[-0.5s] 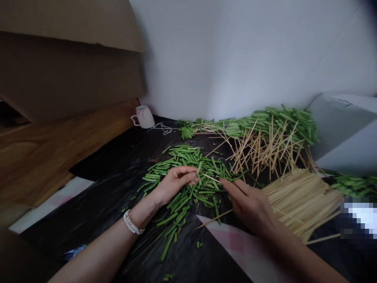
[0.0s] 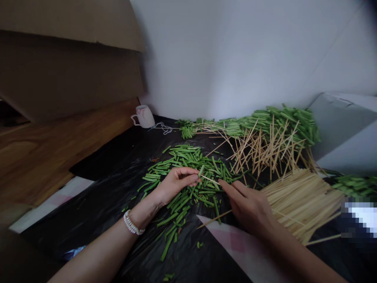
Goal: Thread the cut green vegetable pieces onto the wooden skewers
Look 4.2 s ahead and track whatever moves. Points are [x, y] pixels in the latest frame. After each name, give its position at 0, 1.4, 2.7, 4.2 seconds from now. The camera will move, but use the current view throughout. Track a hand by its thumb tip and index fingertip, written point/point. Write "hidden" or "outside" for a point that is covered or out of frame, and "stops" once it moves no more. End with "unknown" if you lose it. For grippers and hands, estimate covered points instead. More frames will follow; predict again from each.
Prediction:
cut green vegetable piece: [201, 171] [203, 179] [198, 172] [210, 185]
left hand: [198, 177]/[200, 175] [202, 185]/[201, 181] [197, 179]/[196, 177] [155, 147]/[157, 146]
right hand: [233, 192]/[220, 182] [231, 196]/[218, 187] [228, 196]/[218, 194] [228, 197]/[220, 197]

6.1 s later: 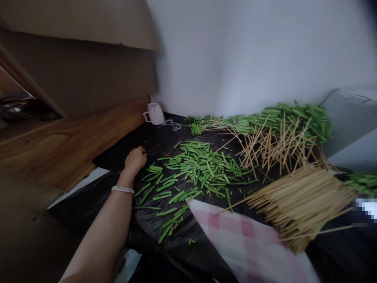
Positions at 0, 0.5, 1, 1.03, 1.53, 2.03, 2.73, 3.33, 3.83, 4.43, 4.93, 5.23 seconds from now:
wooden skewer: hidden hidden [264, 216] [264, 217] [257, 219] [261, 241] [280, 228] [248, 152] [249, 163] stops
cut green vegetable piece: hidden hidden [261, 217] [262, 217] [254, 220] [256, 241] [270, 228] hidden hidden hidden hidden hidden
black plastic sheet: [153, 220] [162, 228] [168, 220] [167, 218] [169, 217] [174, 214] [177, 224] [172, 207] [180, 209] [184, 210] stops
bundle of bare wooden skewers: [303, 200] [303, 200] [303, 200] [303, 200] [303, 200] [303, 200] [303, 200] [303, 200] [302, 191] [305, 190] [308, 190] [313, 182]
left hand: [146, 154]/[145, 153] [143, 152]/[141, 152] [132, 149]/[130, 149] [131, 149]/[129, 148] [143, 146]/[142, 142] [206, 183]/[208, 183] [268, 216]/[263, 218] [262, 232]/[263, 219] [260, 230]/[263, 223] [259, 230]/[260, 223] [253, 227]/[256, 227] [246, 223]/[252, 226]

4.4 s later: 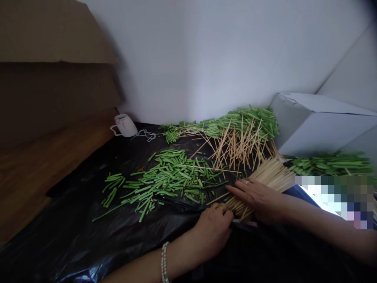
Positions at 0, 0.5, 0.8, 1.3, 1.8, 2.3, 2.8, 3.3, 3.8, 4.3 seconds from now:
black plastic sheet: [162, 228] [162, 229] [162, 229] [165, 217] [165, 224] [164, 235] [163, 239] [166, 244] [163, 235] [166, 234]
bundle of bare wooden skewers: [260, 185] [263, 185] [264, 179] [266, 172] [263, 178] [251, 186] stops
left hand: [229, 229]/[230, 222] [225, 227]/[228, 227] [219, 225]/[224, 227] [231, 192]/[234, 191] [233, 241]/[237, 210] [177, 197]/[183, 190] [174, 207]/[178, 207] [176, 218]/[182, 215] [125, 175]/[127, 168] [97, 176]/[96, 175]
right hand: [251, 211]/[227, 188] [250, 199]/[240, 198] [254, 189]/[242, 186] [252, 181]/[248, 181] [247, 190]/[237, 188] [218, 201]/[203, 191] [197, 191]/[194, 197] [185, 183]/[180, 182] [173, 188]/[161, 181] [154, 195]/[144, 186]

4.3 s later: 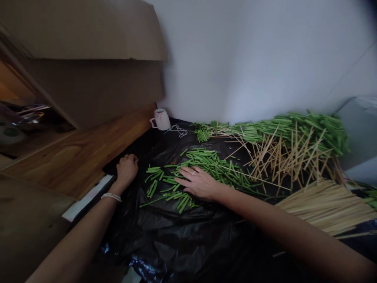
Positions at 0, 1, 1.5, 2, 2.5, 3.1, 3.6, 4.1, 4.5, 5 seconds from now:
wooden skewer: [260, 180] [260, 180] [260, 180] [260, 180] [267, 170] [222, 165] [233, 176] [236, 179] stops
cut green vegetable piece: hidden hidden hidden hidden hidden [212, 150] [224, 170] [226, 173] [226, 173] [225, 170]
cut green vegetable piece: hidden hidden hidden hidden hidden hidden hidden hidden [153, 159] [199, 157]
black plastic sheet: [191, 230] [194, 219] [192, 232] [193, 218] stops
bundle of bare wooden skewers: [324, 208] [324, 208] [332, 217] [323, 217] stops
left hand: [137, 160]/[136, 159] [165, 162]/[166, 160] [226, 221]/[232, 209] [222, 181]/[224, 181] [217, 180]/[218, 182] [210, 172]/[213, 175] [167, 158]/[168, 160] [148, 165]/[150, 161] [153, 164]/[153, 162] [198, 159]/[199, 155]
right hand: [186, 189]/[178, 178] [248, 181]/[245, 184] [311, 213]/[304, 216] [301, 196]/[297, 201] [296, 191]/[285, 191] [227, 176]/[223, 176] [237, 182]/[233, 177] [241, 184]/[237, 179] [241, 185]/[236, 180] [243, 184]/[235, 175]

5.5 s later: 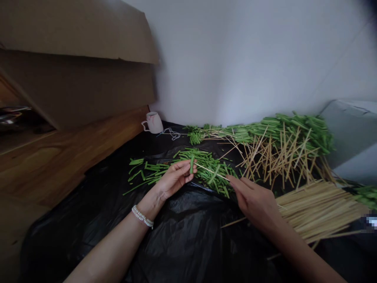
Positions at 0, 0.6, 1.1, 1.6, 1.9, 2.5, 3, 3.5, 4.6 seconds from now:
wooden skewer: [227, 179] [226, 181] [227, 187] [228, 191] [228, 193] [227, 197] [228, 192] [229, 193] [223, 194]
cut green vegetable piece: [214, 174] [213, 176] [224, 186] [222, 189] [222, 190] [219, 193] [222, 188] [223, 188] [218, 192]
cut green vegetable piece: [192, 164] [192, 165] [202, 169] [203, 172] [204, 171] [217, 187] [220, 185] [221, 184] [216, 189]
cut green vegetable piece: hidden hidden hidden hidden hidden hidden hidden [180, 171] [198, 173]
left hand: [192, 166]/[196, 161] [192, 166]/[195, 162] [200, 175]/[200, 170] [201, 178]/[200, 174] [202, 179]/[201, 175] [217, 194]/[216, 190] [192, 167]/[192, 165] [182, 165]/[183, 166] [200, 173]/[201, 171]
right hand: [237, 186]/[226, 176] [237, 188]/[225, 179] [229, 190]/[222, 185] [227, 192]/[227, 201] [224, 193]/[229, 205] [221, 196]/[221, 207] [225, 190]/[232, 203] [227, 190]/[232, 202] [221, 195]/[227, 211]

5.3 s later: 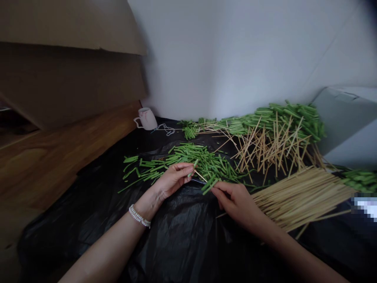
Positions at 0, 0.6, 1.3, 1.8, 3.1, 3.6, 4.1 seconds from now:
wooden skewer: [216, 189] [216, 190] [217, 190] [216, 190] [221, 180] [216, 188] [216, 189]
cut green vegetable piece: [210, 187] [211, 187] [211, 187] [210, 187] [217, 176] [212, 184] [211, 185]
cut green vegetable piece: [209, 184] [209, 184] [209, 183] [208, 184] [215, 173] [210, 181] [209, 181]
cut green vegetable piece: [193, 168] [196, 165] [196, 167] [206, 175] [213, 170] [208, 178] [207, 178]
left hand: [195, 169]/[196, 167] [195, 171]/[194, 168] [196, 172]/[195, 171] [202, 179]/[201, 178] [196, 171]/[196, 170] [194, 166]/[195, 165] [195, 168]/[195, 166]
right hand: [212, 189]/[220, 204] [213, 190]/[220, 204] [213, 189]/[221, 204] [213, 190]/[220, 205] [217, 180]/[221, 195] [213, 186]/[221, 204] [212, 187]/[221, 204]

